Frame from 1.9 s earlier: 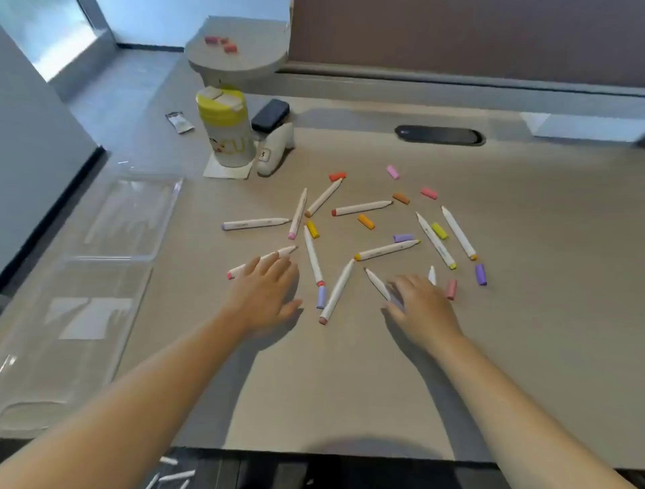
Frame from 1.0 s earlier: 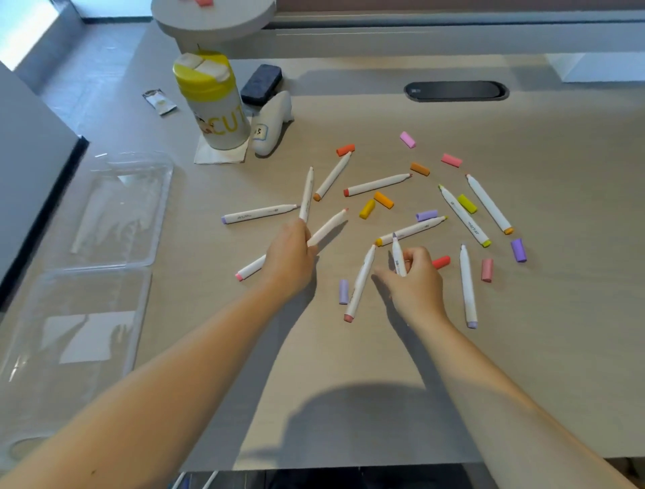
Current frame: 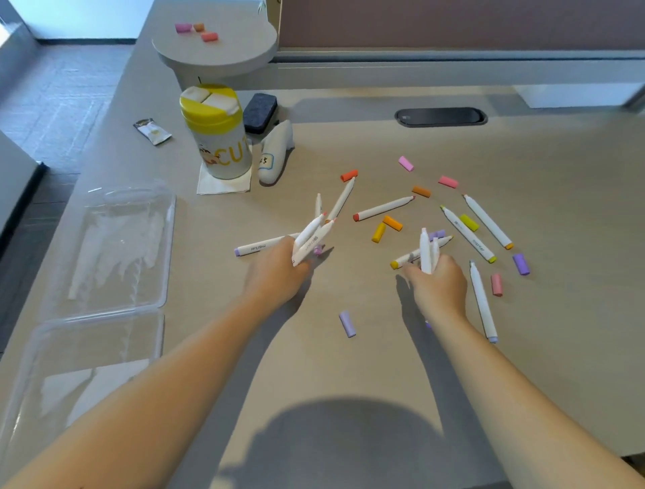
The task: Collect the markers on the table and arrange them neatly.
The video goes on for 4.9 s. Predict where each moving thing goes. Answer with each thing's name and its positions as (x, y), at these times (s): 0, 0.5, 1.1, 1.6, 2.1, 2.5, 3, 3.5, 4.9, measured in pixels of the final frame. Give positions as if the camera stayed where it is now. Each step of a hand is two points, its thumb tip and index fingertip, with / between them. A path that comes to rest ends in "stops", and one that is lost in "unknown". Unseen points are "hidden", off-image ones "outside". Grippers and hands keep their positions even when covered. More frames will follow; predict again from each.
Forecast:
bunch of white markers with pink and red ends: (310, 240) (325, 212) (307, 217) (297, 230) (392, 230) (403, 208) (386, 188) (392, 183) (496, 156)
bunch of white markers with yellow and purple ends: (429, 253) (436, 238) (409, 248) (405, 259) (495, 284) (503, 251) (469, 222) (482, 202) (538, 152)
left hand: (307, 254)/(298, 257) (329, 231)/(307, 229) (295, 239)/(288, 235) (289, 249)/(275, 241) (384, 256)/(382, 246) (394, 232)/(390, 227) (390, 211)/(369, 205) (388, 208)/(375, 195) (510, 157)/(496, 160)
right hand: (406, 260)/(417, 265) (410, 248)/(430, 247) (394, 253)/(401, 245) (387, 261)/(398, 255) (471, 299)/(493, 296) (490, 270)/(501, 257) (476, 237)/(474, 229) (474, 220)/(481, 210) (518, 160)/(520, 150)

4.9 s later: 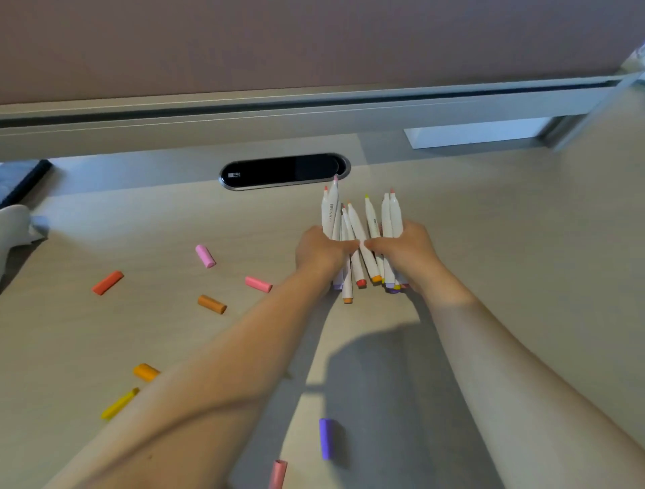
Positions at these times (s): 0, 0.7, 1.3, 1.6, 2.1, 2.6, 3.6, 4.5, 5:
bunch of white markers with pink and red ends: (340, 234) (322, 231) (318, 247) stops
bunch of white markers with yellow and purple ends: (388, 232) (400, 233) (390, 238) (403, 247) stops
handful of orange, lilac and red caps: (212, 303) (212, 303) (212, 303) (212, 303) (212, 303) (170, 343) (197, 432) (191, 488) outside
handful of pink, yellow and purple caps: (259, 284) (259, 284) (259, 284) (259, 284) (253, 284) (282, 320) (358, 417) (321, 458) (223, 484)
left hand: (357, 237)/(344, 238) (324, 226)/(317, 241) (315, 245)/(289, 227) (257, 297)/(247, 247) (217, 315)/(233, 281) (166, 334)/(181, 330) (210, 429)/(199, 431) (194, 485)/(207, 467) outside
right hand: (366, 242)/(368, 227) (381, 231)/(396, 228) (385, 241)/(405, 227) (336, 279)/(344, 266) (264, 294)/(254, 282) (283, 322)/(274, 315) (347, 413)/(340, 394) (304, 459)/(308, 457) (214, 488)/outside

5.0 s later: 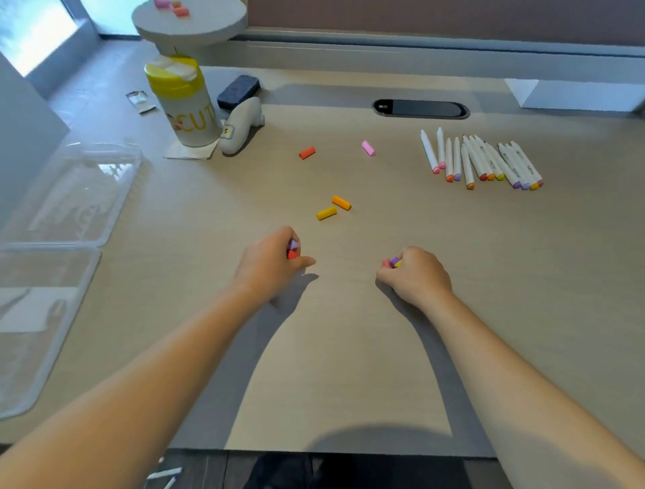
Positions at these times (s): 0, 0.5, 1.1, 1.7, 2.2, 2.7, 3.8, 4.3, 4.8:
handful of orange, lilac and red caps: (293, 249) (273, 273) (308, 214) (316, 193) (306, 145) (312, 155) (445, 203) (427, 209) (427, 209)
handful of pink, yellow and purple caps: (393, 262) (355, 249) (359, 201) (361, 169) (373, 135) (370, 142) (486, 195) (491, 192) (491, 192)
left hand: (312, 253)/(293, 254) (287, 273)/(263, 277) (330, 222)/(308, 211) (321, 192)/(314, 191) (313, 146)/(299, 139) (316, 148)/(306, 153) (455, 214)/(446, 192) (457, 217)/(446, 167) (314, 180)/(301, 152)
right hand: (386, 265)/(396, 274) (339, 251)/(352, 256) (342, 204)/(348, 190) (355, 185)/(371, 181) (373, 147)/(376, 146) (368, 153)/(374, 155) (462, 209)/(475, 193) (461, 211)/(483, 178) (374, 153)/(376, 129)

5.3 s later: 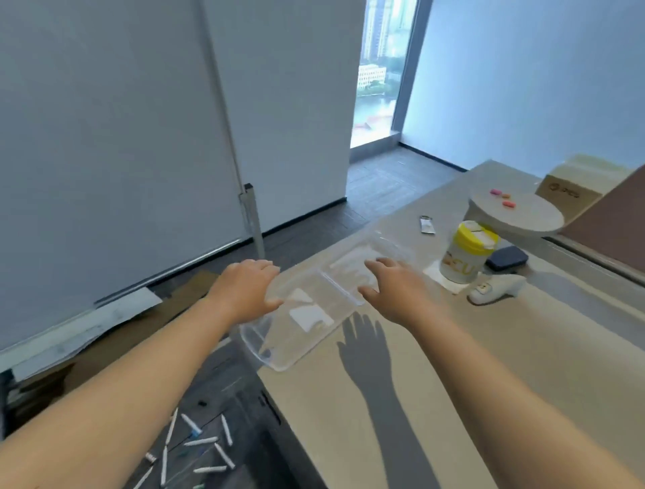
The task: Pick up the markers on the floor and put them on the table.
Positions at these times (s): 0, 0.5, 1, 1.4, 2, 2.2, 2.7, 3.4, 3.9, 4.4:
bunch of white markers with teal and black ends: hidden (86, 473) (86, 473) (86, 473) (86, 473) (114, 488) outside outside outside outside
bunch of white markers with blue and green ends: hidden (163, 466) (163, 466) (163, 466) (163, 466) (162, 468) (158, 458) (142, 452) (168, 461) (204, 467)
left hand: (290, 293)/(284, 258) (29, 373)/(19, 349) (31, 487)/(13, 484) outside/(86, 484) (143, 482)/(132, 474) (145, 482)/(133, 480) outside outside outside outside
right hand: (357, 282)/(363, 258) (92, 337)/(101, 309) (88, 438)/(89, 423) (140, 455)/(138, 444) (156, 465)/(160, 448) (153, 469)/(162, 452) (159, 466)/(157, 465) (144, 461)/(147, 448) (167, 472)/(172, 468) (206, 474)/(206, 463)

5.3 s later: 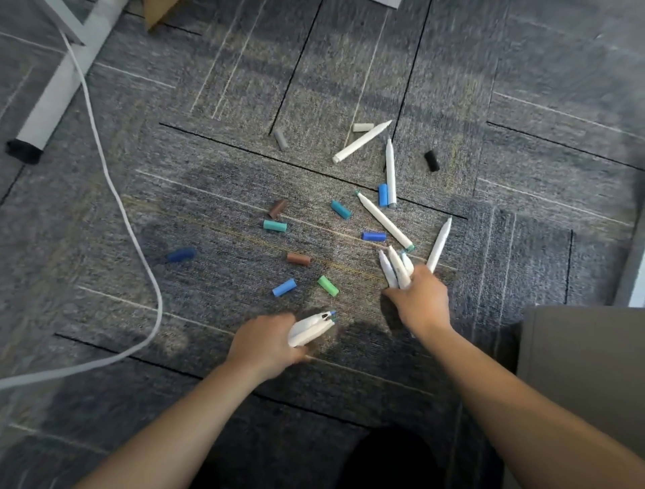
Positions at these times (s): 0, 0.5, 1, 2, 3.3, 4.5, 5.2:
bunch of white markers with teal and black ends: (309, 329) (379, 213) (396, 184) (367, 112) outside hidden hidden
bunch of white markers with blue and green ends: (397, 269) (465, 234) (453, 228) (440, 156) (261, 5) hidden hidden
left hand: (311, 338)/(292, 331) (391, 235)/(378, 233) (401, 210)/(375, 210) (367, 146)/(354, 135) (208, 66)/(199, 49) unknown
right hand: (387, 285)/(401, 276) (442, 233)/(462, 237) (435, 235)/(457, 234) (414, 166)/(429, 148) (249, 56)/(267, 29) unknown

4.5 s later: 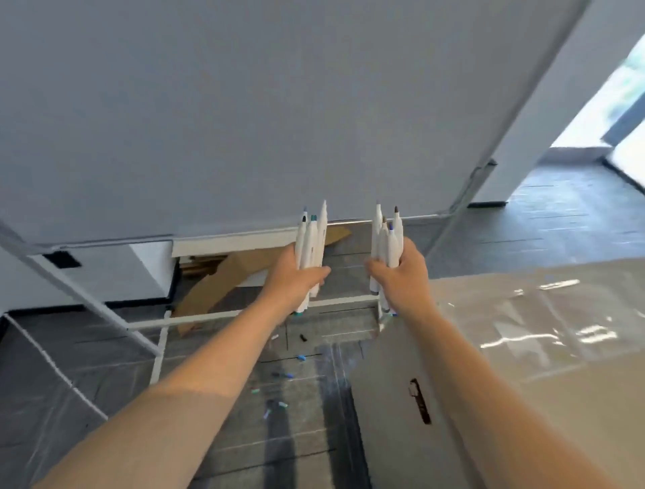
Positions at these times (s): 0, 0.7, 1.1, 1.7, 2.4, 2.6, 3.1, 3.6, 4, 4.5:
bunch of white markers with teal and black ends: (309, 252) outside outside outside outside outside outside outside hidden hidden
bunch of white markers with blue and green ends: (387, 251) outside outside outside outside outside outside outside hidden hidden
left hand: (331, 266)/(315, 245) outside outside outside outside outside outside (580, 330)/(570, 290) (299, 270)/(288, 248) (191, 351)/(176, 339)
right hand: (365, 259)/(378, 239) outside outside outside outside outside outside outside (360, 267)/(369, 240) (245, 334)/(242, 318)

